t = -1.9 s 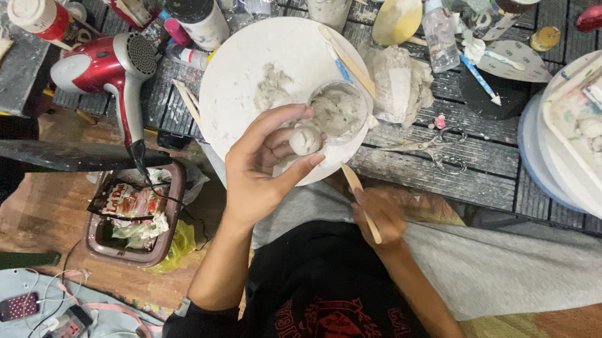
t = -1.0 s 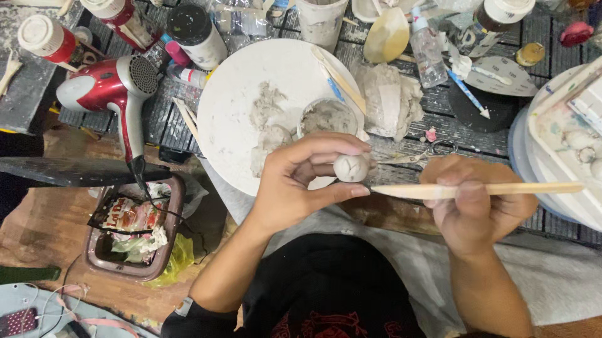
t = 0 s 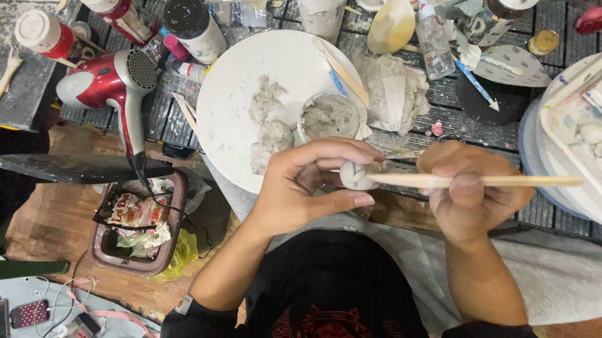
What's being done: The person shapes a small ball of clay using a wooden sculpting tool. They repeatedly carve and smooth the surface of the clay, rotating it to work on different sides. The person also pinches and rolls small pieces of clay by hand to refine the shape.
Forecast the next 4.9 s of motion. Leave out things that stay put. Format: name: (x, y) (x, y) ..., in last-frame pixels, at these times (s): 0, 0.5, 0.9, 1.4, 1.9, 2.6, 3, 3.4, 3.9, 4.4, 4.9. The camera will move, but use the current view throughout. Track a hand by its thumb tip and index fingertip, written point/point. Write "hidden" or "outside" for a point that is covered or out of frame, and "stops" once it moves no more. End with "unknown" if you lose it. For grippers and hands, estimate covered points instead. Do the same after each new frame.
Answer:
small grey clay ball figure: (358, 175) (359, 187) (360, 186) (356, 175) (359, 187) (358, 186) (354, 188) (358, 195) (360, 218) (359, 213) (359, 203)
wooden sculpting knife: (473, 181) (480, 191) (477, 176) (480, 170) (456, 188) (455, 191) (474, 196) (459, 205) (493, 254) (482, 246) (486, 249)
left hand: (363, 201)/(365, 164) (364, 211)/(360, 179) (363, 208)/(365, 177) (352, 201)/(358, 157) (350, 210)/(361, 171) (349, 209)/(358, 170) (346, 214)/(356, 176) (349, 227)/(356, 189) (345, 247)/(358, 209) (342, 240)/(358, 203) (346, 225)/(363, 189)
right hand: (466, 180)/(452, 170) (477, 188)/(455, 183) (477, 172)/(454, 179) (499, 174)/(475, 170) (468, 198)/(437, 190) (460, 200)/(440, 190) (480, 212)/(464, 190) (454, 215)/(443, 204) (481, 269)/(470, 239) (470, 252)/(471, 246) (458, 245)/(467, 228)

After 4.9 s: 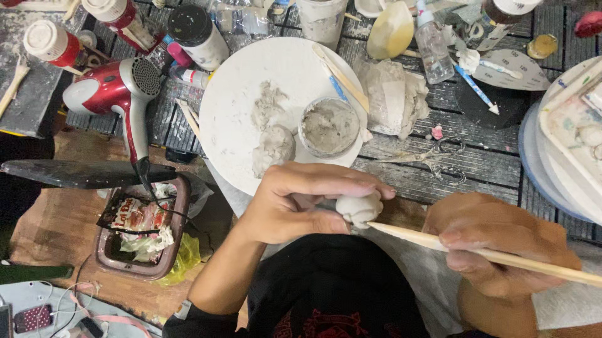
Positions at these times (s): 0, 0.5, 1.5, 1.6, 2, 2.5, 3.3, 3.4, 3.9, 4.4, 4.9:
wooden sculpting knife: (487, 253) (486, 259) (488, 266) (501, 267) (486, 252) (489, 253) (494, 251) (494, 258) (492, 258) (486, 250) (493, 247)
left hand: (346, 229)/(362, 192) (349, 217)/(363, 187) (346, 220)/(361, 188) (342, 224)/(357, 192) (342, 241)/(355, 206) (347, 240)/(358, 204) (345, 237)/(354, 203) (347, 238)/(355, 204) (349, 234)/(355, 197) (353, 237)/(357, 202) (353, 235)/(360, 196)
right hand: (459, 249)/(468, 231) (432, 269)/(451, 243) (438, 265)/(456, 236) (469, 268)/(472, 234) (469, 255)/(458, 233) (487, 269)/(464, 233) (484, 255)/(473, 226) (487, 261)/(470, 232) (469, 262)/(463, 232) (479, 255)/(476, 225) (453, 243)/(520, 217)

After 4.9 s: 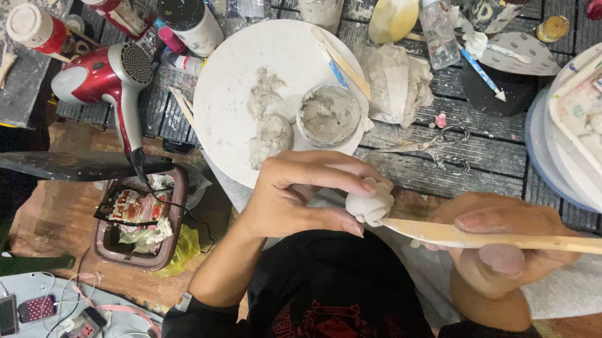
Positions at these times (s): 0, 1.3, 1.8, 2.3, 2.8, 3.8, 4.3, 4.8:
small grey clay ball figure: (370, 203) (367, 187) (357, 162) (359, 168) (361, 170) (362, 188) stops
wooden sculpting knife: (499, 239) (493, 184) (480, 233) (436, 246) (424, 254) (439, 265) (436, 261) (441, 273)
left hand: (354, 228)/(361, 187) (356, 205)/(368, 164) (349, 174)/(365, 135) (352, 178)/(367, 142) (347, 173)/(369, 145) (349, 207)/(363, 169) stops
right hand: (456, 235)/(528, 208) (485, 190)/(475, 183) (447, 222)/(460, 209) (402, 235)/(422, 222) (394, 240)/(410, 239) (410, 265)/(431, 254) (400, 261)/(418, 250) (414, 270)/(421, 266)

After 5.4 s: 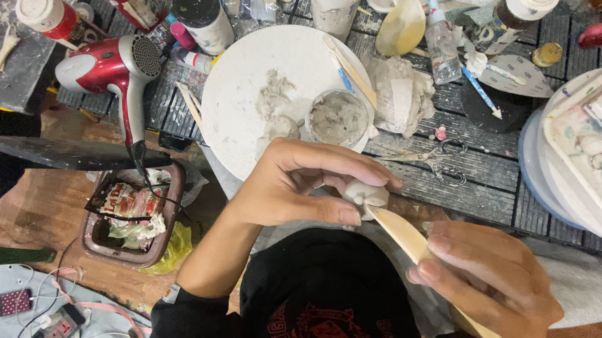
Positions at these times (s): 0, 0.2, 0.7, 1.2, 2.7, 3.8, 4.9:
small grey clay ball figure: (366, 197) (364, 196) (370, 197) (375, 204) (377, 200) (376, 210) (377, 212)
wooden sculpting knife: (435, 275) (434, 277) (503, 257) (504, 235) (480, 192) (491, 216) (486, 230)
left hand: (355, 219)/(369, 183) (353, 218)/(368, 184) (366, 229)/(373, 189) (373, 231)/(379, 197) (373, 226)/(383, 193) (369, 232)/(381, 196) (369, 232)/(383, 194)
right hand: (405, 267)/(422, 260) (408, 270)/(426, 266) (489, 261)/(493, 242) (496, 241)/(490, 225) (476, 184)/(465, 191) (486, 214)/(480, 203) (485, 234)/(471, 216)

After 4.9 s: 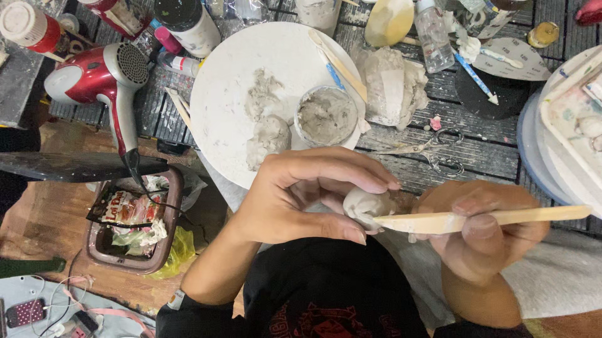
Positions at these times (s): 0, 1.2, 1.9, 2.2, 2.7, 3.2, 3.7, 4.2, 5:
small grey clay ball figure: (368, 207) (367, 185) (349, 146) (348, 146) (356, 156) (356, 158) (357, 164) (358, 170) (329, 190)
wooden sculpting knife: (483, 219) (500, 200) (437, 205) (445, 208) (467, 204) (484, 203) (472, 206) (504, 192) (505, 179)
left hand: (360, 227)/(373, 188) (364, 204)/(374, 165) (350, 165)/(359, 120) (350, 168)/(353, 127) (361, 185)/(362, 143) (367, 190)/(360, 147) (370, 194)/(361, 145) (369, 200)/(363, 153) (307, 190)/(355, 141)
right hand: (482, 223)/(468, 205) (502, 200)/(486, 191) (418, 196)/(427, 187) (424, 208)/(432, 195) (451, 199)/(447, 183) (467, 201)/(461, 186) (459, 207)/(454, 189) (496, 196)/(490, 184) (514, 183)/(492, 178)

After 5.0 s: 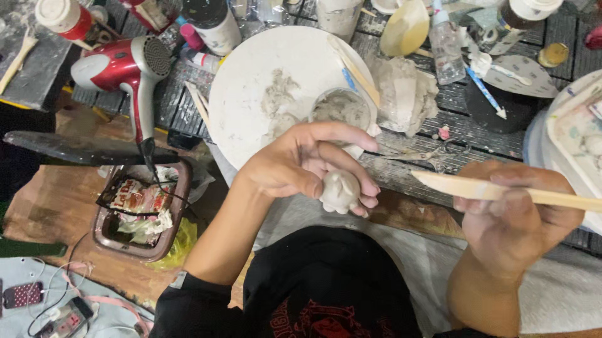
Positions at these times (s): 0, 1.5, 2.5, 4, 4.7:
small grey clay ball figure: (340, 191) (343, 176) (357, 189) stops
wooden sculpting knife: (511, 192) (499, 212) (449, 271) (455, 274) (455, 274)
left hand: (319, 189)/(368, 146) (325, 162)/(368, 127) (345, 212)/(358, 136) (343, 205)/(358, 133) (346, 216)/(360, 139)
right hand: (520, 197)/(498, 192) (497, 219)/(481, 203) (416, 257)/(433, 247) (428, 268)/(448, 257) (423, 269)/(444, 253)

